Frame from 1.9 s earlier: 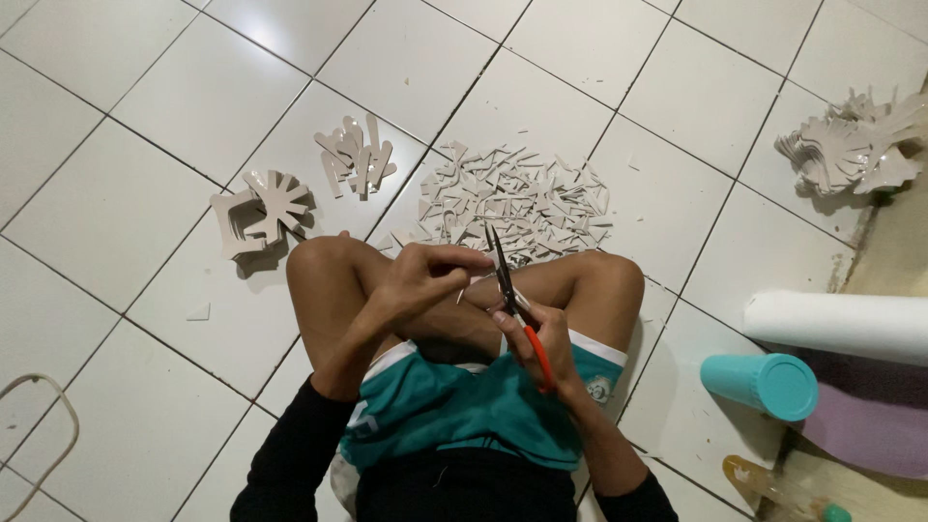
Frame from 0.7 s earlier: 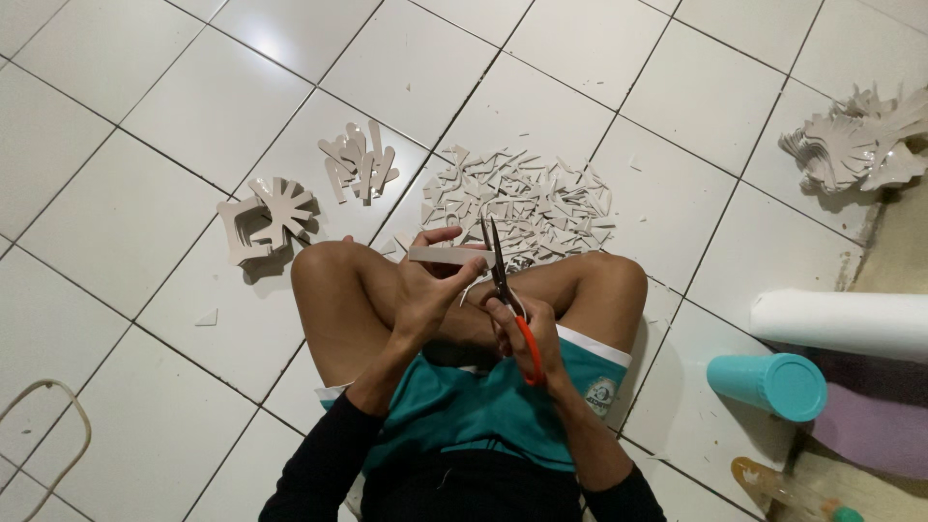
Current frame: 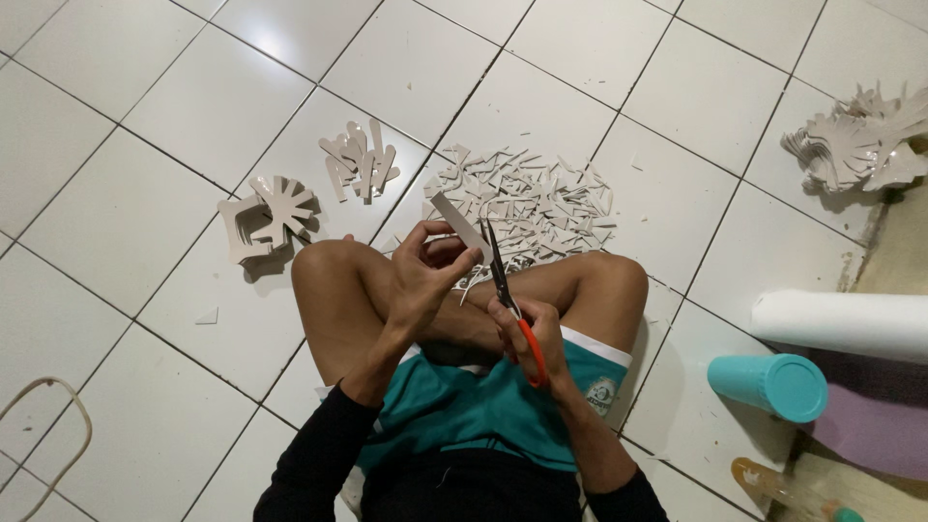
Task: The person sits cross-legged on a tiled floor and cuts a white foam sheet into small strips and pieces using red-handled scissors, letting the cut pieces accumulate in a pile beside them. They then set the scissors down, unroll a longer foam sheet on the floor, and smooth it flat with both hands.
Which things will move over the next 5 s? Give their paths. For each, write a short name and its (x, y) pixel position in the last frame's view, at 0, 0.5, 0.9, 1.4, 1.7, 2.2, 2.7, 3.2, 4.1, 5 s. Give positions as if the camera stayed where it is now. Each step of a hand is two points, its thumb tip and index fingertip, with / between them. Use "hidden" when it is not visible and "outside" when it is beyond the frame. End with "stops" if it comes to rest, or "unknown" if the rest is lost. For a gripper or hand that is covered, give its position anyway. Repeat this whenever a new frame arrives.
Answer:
red-handled scissors: (508, 299) (508, 300) (519, 292) (512, 292) (508, 286) (504, 283) (504, 282) (505, 294) (507, 318) (496, 290)
narrow white foam strip: (460, 225) (470, 218) (455, 236) (386, 168) stops
white foam piece with a wide tapered strip: (411, 247) (411, 247) (411, 247) (411, 247) (411, 247) (421, 240) (431, 233) (418, 223) (428, 237) (442, 196)
left hand: (476, 252)/(462, 230) (471, 249)/(464, 216) (442, 232)/(410, 187) (369, 149)/(326, 125) (385, 202)/(371, 195) (430, 240)/(427, 237) (438, 231)/(444, 221) (423, 236)/(420, 210) (436, 238)/(430, 236) (454, 232)/(444, 199)
right hand: (495, 302)/(500, 330) (496, 306)/(494, 327) (510, 293)/(499, 310) (504, 289)/(498, 306) (501, 283)/(497, 305) (495, 279)/(493, 302) (492, 275)/(488, 296) (782, 372)/(729, 344) (486, 331)/(490, 323) (483, 296)/(477, 285)

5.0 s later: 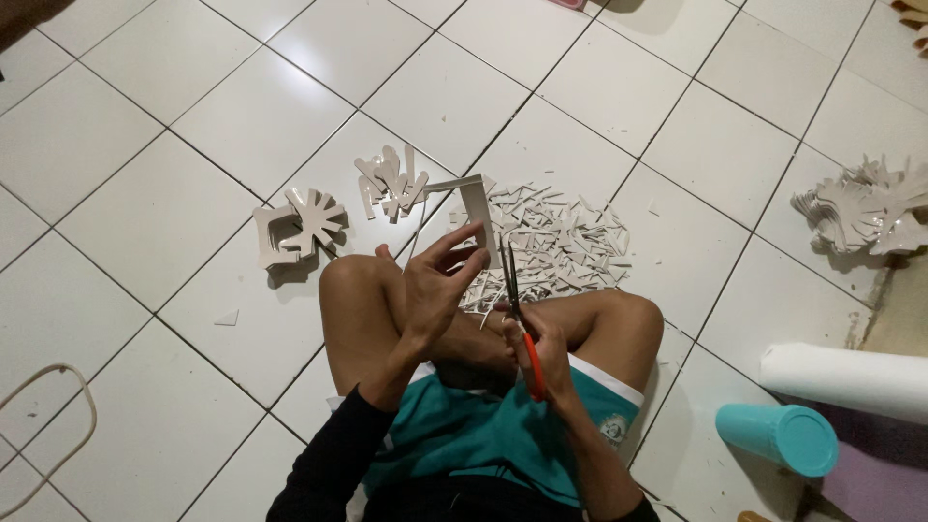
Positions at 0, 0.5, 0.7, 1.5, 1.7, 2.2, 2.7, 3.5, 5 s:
red-handled scissors: (518, 316) (516, 317) (517, 318) (529, 322) (531, 323) (534, 323) (534, 324) (535, 332) (523, 327)
white foam piece with a wide tapered strip: (480, 220) (486, 225) (488, 228) (512, 270) (513, 274) (520, 305) (505, 319) (488, 304) (486, 247)
left hand: (484, 256)/(476, 224) (491, 264)/(482, 229) (493, 265)/(486, 230) (507, 278)/(502, 244) (508, 279)/(504, 247) (515, 296)/(516, 270) (511, 308)/(517, 282) (482, 280)/(500, 265) (496, 275)/(472, 252)
right hand: (506, 320)/(498, 310) (503, 320)/(493, 314) (504, 319)/(492, 321) (507, 319)/(498, 318) (512, 322)/(503, 331) (519, 325)/(509, 329) (521, 327)/(515, 334) (518, 333)/(514, 347) (512, 328)/(507, 347)

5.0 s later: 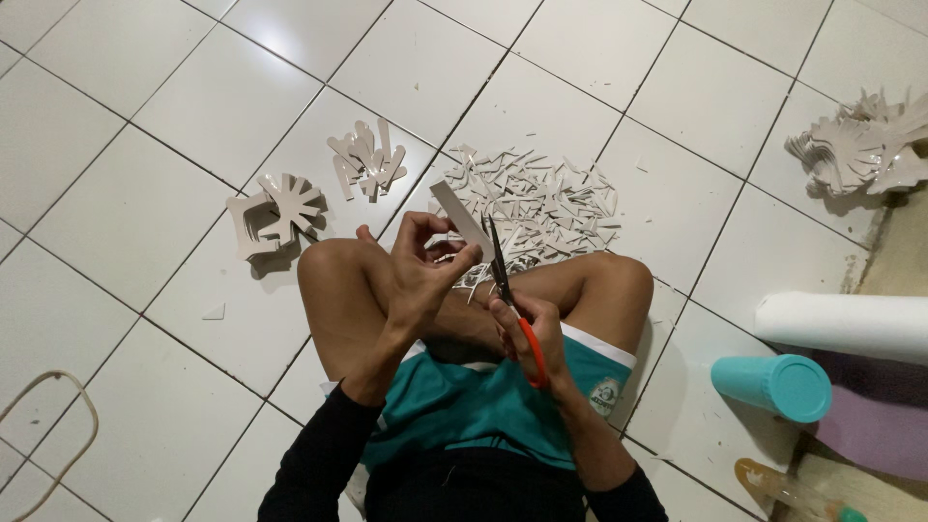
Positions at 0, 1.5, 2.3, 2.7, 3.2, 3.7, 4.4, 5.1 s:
red-handled scissors: (508, 299) (524, 304) (512, 302) (502, 303) (497, 301) (491, 296) (502, 279) (498, 272)
white foam piece with a wide tapered strip: (463, 220) (506, 263) (445, 230) (448, 242) (432, 223) (359, 168) hidden hidden
left hand: (475, 248)/(450, 226) (498, 266)/(495, 235) (457, 233)/(457, 226) (462, 236)/(451, 242) (448, 233)/(435, 221) (367, 174)/(356, 159) (421, 235)/(412, 217) (478, 236)/(479, 221)
right hand: (496, 301)/(494, 320) (506, 307)/(495, 311) (496, 303)/(491, 312) (485, 304)/(483, 320) (484, 303)/(483, 325) (482, 292)/(478, 312) (511, 262)/(484, 280) (492, 244)/(476, 268)

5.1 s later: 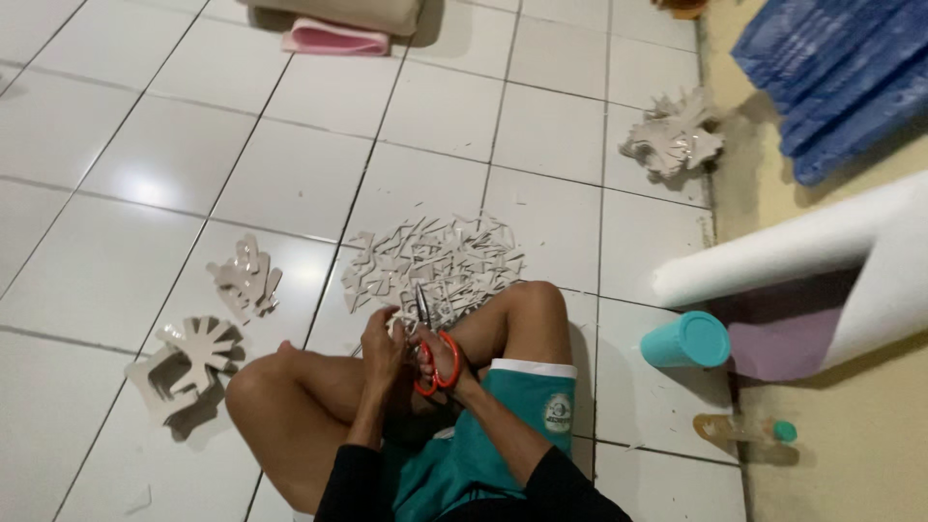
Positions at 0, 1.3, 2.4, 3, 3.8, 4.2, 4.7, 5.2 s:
red-handled scissors: (431, 336) (448, 353) (279, 320) (300, 305) (331, 310) stops
left hand: (401, 310)/(397, 296) (414, 323)/(409, 309) (282, 310)/(292, 318) (293, 285)/(296, 299) (331, 303)/(324, 311) stops
right hand: (416, 313)/(409, 340) (434, 336)/(429, 359) (318, 360)/(291, 325) (317, 333)/(313, 299) (351, 328)/(338, 302) (346, 334)/(333, 302) stops

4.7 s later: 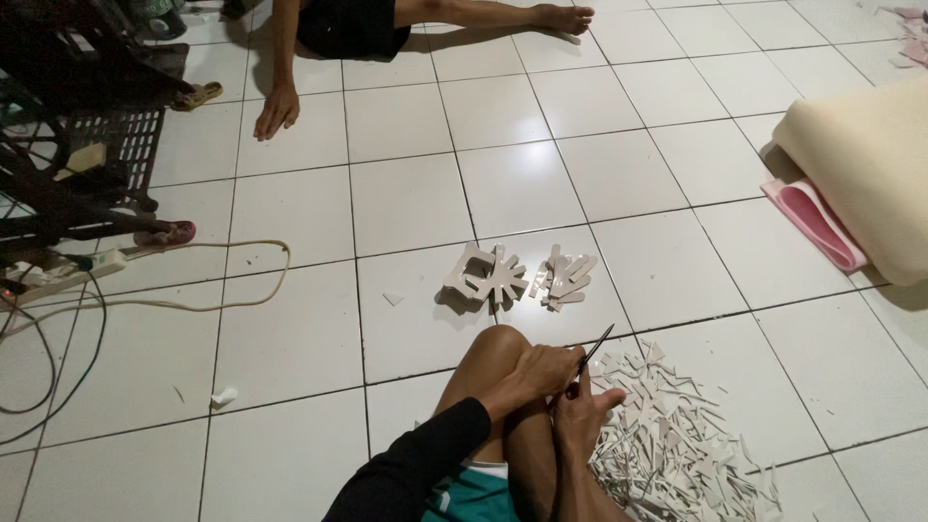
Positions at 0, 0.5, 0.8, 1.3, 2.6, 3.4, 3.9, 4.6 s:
red-handled scissors: (580, 367) (581, 366) (581, 365) (581, 366) (572, 408) (552, 372) (554, 385) (554, 393)
pile of white foam scraps: (671, 435) (671, 435) (671, 435) (671, 435) (671, 435) (671, 435) (693, 453) outside
left hand: (585, 362)/(578, 357) (587, 361)/(577, 357) (585, 363)/(577, 358) (588, 363)/(578, 357) (568, 397)/(569, 389) (554, 357)/(561, 364) (556, 372)/(559, 380) (553, 380)/(557, 388)
right hand: (561, 379)/(583, 356) (561, 379)/(585, 353) (563, 382)/(586, 355) (563, 381)/(585, 353) (555, 417)/(570, 396) (620, 392)/(637, 386) (621, 379)/(632, 354) (592, 333)/(611, 312)

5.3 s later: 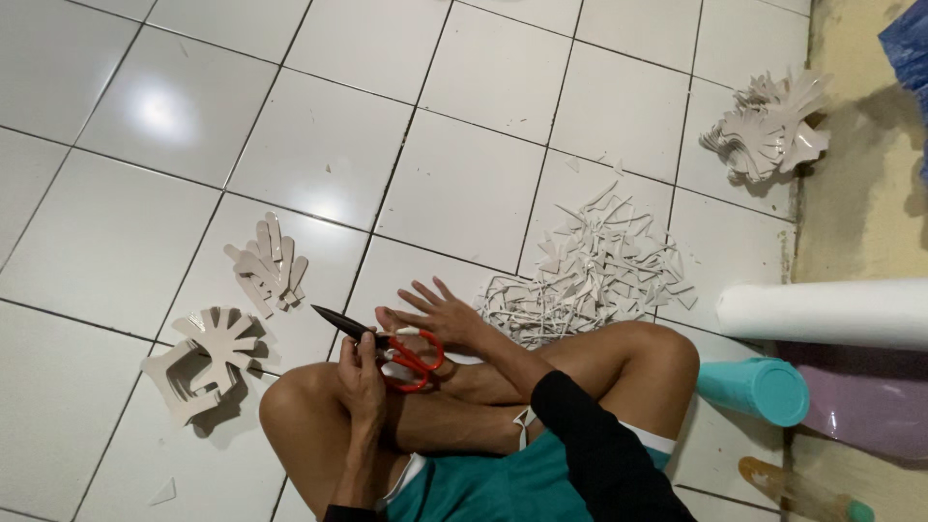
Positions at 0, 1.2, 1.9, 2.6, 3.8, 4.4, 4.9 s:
red-handled scissors: (377, 341) (398, 346) (392, 326) (362, 450) outside hidden hidden
left hand: (366, 334)/(376, 333) (384, 343)/(394, 336) (383, 319)/(389, 317) outside/(342, 512) (237, 365)/(245, 357) unknown
right hand: (405, 345)/(382, 308) (300, 196)/(303, 157) (526, 240)/(533, 226) (364, 468)/(333, 442) outside unknown

